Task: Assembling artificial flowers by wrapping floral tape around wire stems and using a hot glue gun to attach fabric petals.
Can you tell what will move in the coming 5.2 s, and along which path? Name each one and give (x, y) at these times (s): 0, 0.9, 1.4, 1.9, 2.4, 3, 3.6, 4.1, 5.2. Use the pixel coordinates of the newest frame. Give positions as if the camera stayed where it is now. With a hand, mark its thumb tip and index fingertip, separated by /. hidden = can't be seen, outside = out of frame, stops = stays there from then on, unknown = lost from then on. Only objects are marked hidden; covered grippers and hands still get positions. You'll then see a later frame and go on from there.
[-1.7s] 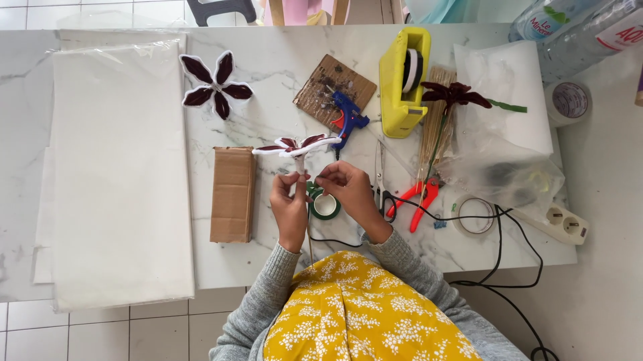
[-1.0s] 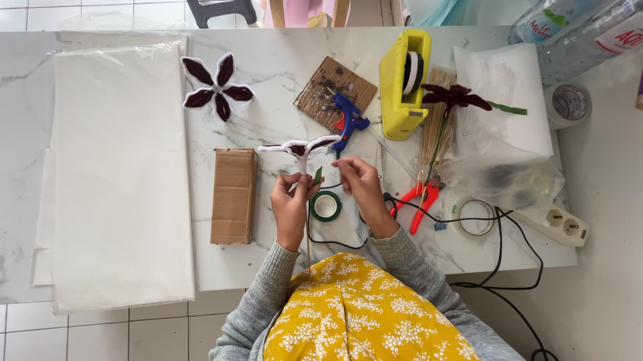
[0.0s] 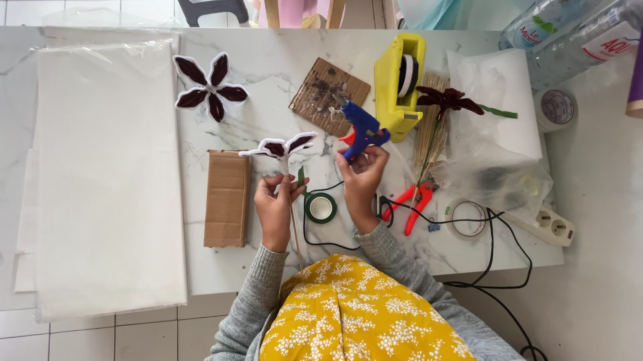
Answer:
blue hot glue gun: (363, 126) (365, 190) (354, 185) (354, 182) (356, 180) (353, 183) (353, 180) (383, 159) (358, 113)
right hand: (338, 155)/(366, 150) (372, 197)/(362, 206) (361, 193)/(357, 203) (361, 190)/(358, 198) (363, 190)/(359, 198) (362, 194)/(362, 202) (360, 190)/(360, 195) (390, 162)/(383, 173) (313, 186)/(313, 180)

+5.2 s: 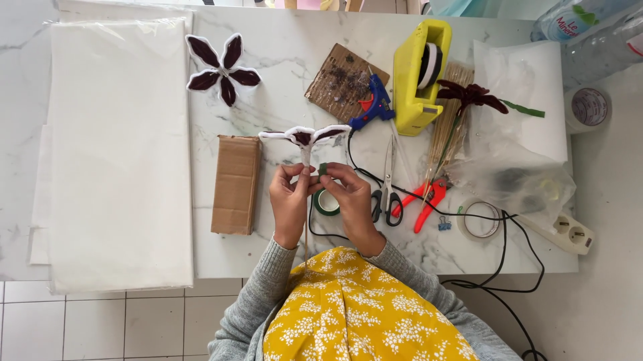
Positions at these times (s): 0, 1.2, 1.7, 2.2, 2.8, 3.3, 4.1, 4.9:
maroon and white flower on a long stem: (305, 147) (310, 146) (312, 147) (312, 146) (315, 149) (322, 151) (329, 152) (328, 154)
left hand: (304, 169)/(305, 171) (311, 170)/(307, 168) (311, 170)/(309, 168) (312, 171)/(310, 170) (317, 173)/(313, 174) (323, 177)/(319, 178) (327, 179)/(324, 181) (327, 179)/(324, 182)
right hand: (324, 177)/(324, 171) (332, 169)/(333, 165) (336, 167)/(336, 164) (338, 169)/(338, 165) (332, 169)/(330, 166) (334, 170)/(329, 167) (334, 176)/(324, 175) (338, 177)/(325, 169)

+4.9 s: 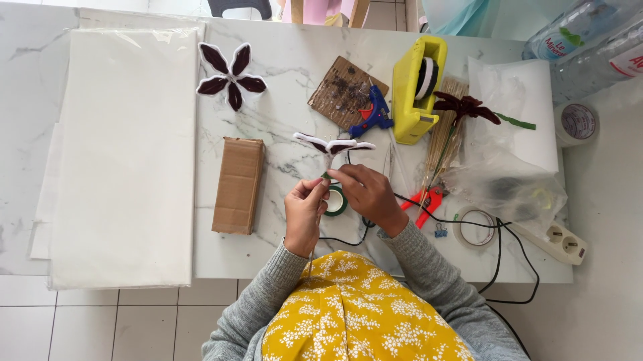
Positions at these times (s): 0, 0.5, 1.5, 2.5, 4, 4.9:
maroon and white flower on a long stem: (331, 156) (335, 159) (336, 158) (342, 166) (352, 172) (360, 164)
strip of green floral tape: (327, 176) (331, 179) (331, 179) (332, 185) (341, 189) (349, 181)
left hand: (328, 181)/(326, 184) (330, 182)/(327, 186) (329, 182)/(327, 188) (328, 187)/(321, 195) (337, 192)/(336, 195) (345, 192)/(348, 197)
right hand: (339, 178)/(328, 169) (332, 175)/(331, 171) (333, 177)/(333, 173) (332, 184)/(333, 180) (339, 187)/(339, 190) (351, 182)/(352, 179)

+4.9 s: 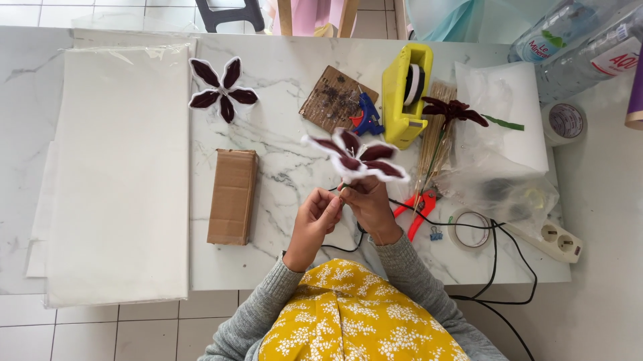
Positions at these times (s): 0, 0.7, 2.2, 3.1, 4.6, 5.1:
maroon and white flower on a long stem: (351, 170) (358, 167) (346, 164) (352, 166) (359, 151) (361, 152)
strip of green floral tape: (341, 188) (348, 185) (340, 185) (341, 186) (346, 174) (349, 174)

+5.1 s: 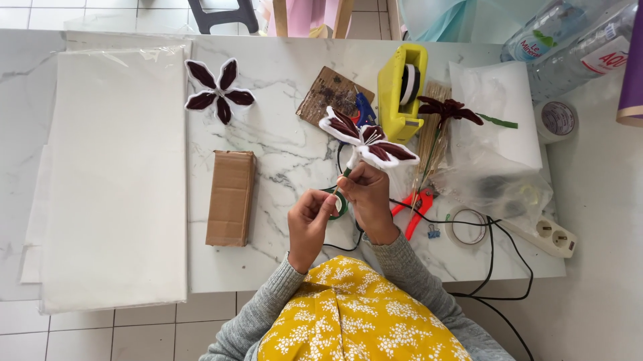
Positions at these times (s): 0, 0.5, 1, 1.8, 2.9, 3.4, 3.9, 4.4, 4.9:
maroon and white flower on a long stem: (359, 151) (355, 152) (349, 143) (337, 128) (375, 118) (379, 99) (363, 86) (315, 107) (299, 103)
strip of green floral tape: (347, 173) (341, 174) (337, 172) (324, 177) (343, 171) (343, 170) (341, 173) (329, 183) (323, 186)
left hand: (333, 195)/(336, 198) (330, 194)/(335, 195) (320, 190)/(329, 198) (306, 188)/(319, 196) (323, 201)/(321, 200) (328, 196)/(330, 194) (331, 198)/(342, 203) (336, 177)/(328, 168) (319, 171)/(326, 158)
right hand: (338, 178)/(348, 181) (336, 179)/(336, 174) (333, 181)/(329, 173) (325, 184)/(323, 175) (339, 175)/(337, 169) (340, 173)/(334, 169) (339, 177)/(333, 171) (326, 190)/(329, 184) (324, 194)/(323, 186)

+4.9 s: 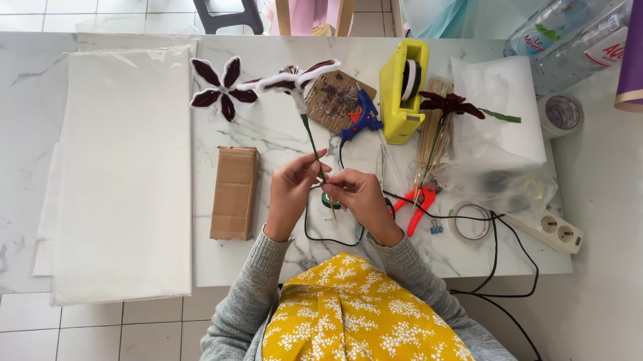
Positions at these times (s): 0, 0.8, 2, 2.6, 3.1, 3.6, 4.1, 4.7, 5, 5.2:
maroon and white flower on a long stem: (298, 97) (306, 99) (283, 66) (274, 61) (264, 73) (268, 79) (260, 74) (264, 83) stops
strip of green floral tape: (323, 180) (326, 182) (311, 168) (313, 155) (313, 160) (317, 164) (314, 166) stops
black-handled scissors: (381, 170) (381, 170) (382, 194) (352, 216) (334, 192) (332, 192) (329, 197) stops
left hand: (319, 165)/(326, 151) (331, 181)/(329, 178) (309, 150)/(309, 154) (307, 137)/(307, 141) (307, 146)/(306, 151) (310, 149)/(308, 156) (308, 149)/(307, 157) (310, 154)/(310, 161) stops
right hand: (325, 188)/(323, 180) (325, 192)/(327, 183) (388, 218)/(393, 201) (374, 233)/(343, 248) (342, 211)/(322, 218) (337, 214)/(319, 212) (336, 220)/(314, 222) (335, 218)/(324, 220) (332, 218)/(326, 221) (332, 225)/(325, 221)

